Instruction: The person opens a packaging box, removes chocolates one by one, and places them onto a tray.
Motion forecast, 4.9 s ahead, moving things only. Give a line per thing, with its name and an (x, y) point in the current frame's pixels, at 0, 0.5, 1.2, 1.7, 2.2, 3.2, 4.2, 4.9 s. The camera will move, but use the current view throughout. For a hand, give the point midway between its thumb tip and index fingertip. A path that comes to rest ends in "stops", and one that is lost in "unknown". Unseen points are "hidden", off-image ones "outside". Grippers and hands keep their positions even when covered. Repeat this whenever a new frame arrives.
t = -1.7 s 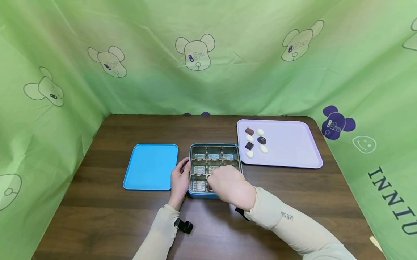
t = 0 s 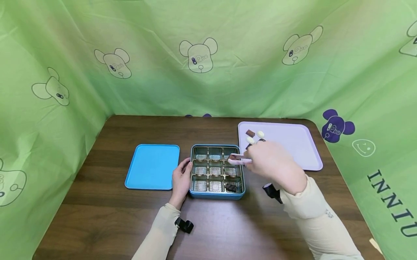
pale pink tongs: (240, 160) (263, 152) (270, 157) (270, 158) (271, 152) (240, 185) (228, 186) (227, 186)
rectangular milk chocolate: (233, 157) (256, 149) (265, 155) stops
right hand: (259, 164) (276, 157) (285, 159) (284, 160) (286, 157) (259, 186) (249, 185) (248, 185)

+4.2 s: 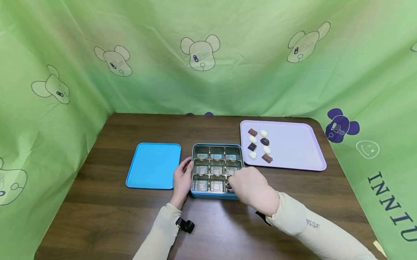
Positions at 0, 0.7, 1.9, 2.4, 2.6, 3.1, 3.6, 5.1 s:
pale pink tongs: (230, 186) (229, 186) (233, 187) (243, 174) (253, 165) (270, 152) (285, 148) (285, 148)
rectangular dark chocolate: hidden hidden (232, 185) (238, 171) (247, 161) (263, 148) (278, 148) (277, 153)
right hand: (251, 186) (250, 186) (255, 185) (265, 177) (272, 170) (286, 157) (298, 150) (299, 149)

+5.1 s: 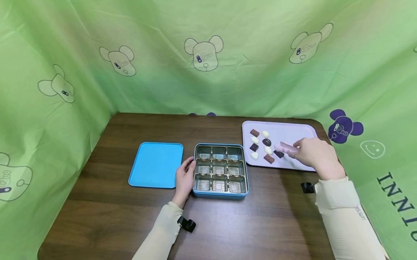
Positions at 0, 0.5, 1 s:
pale pink tongs: (287, 149) (272, 166) (265, 183)
right hand: (301, 150) (286, 168) (280, 185)

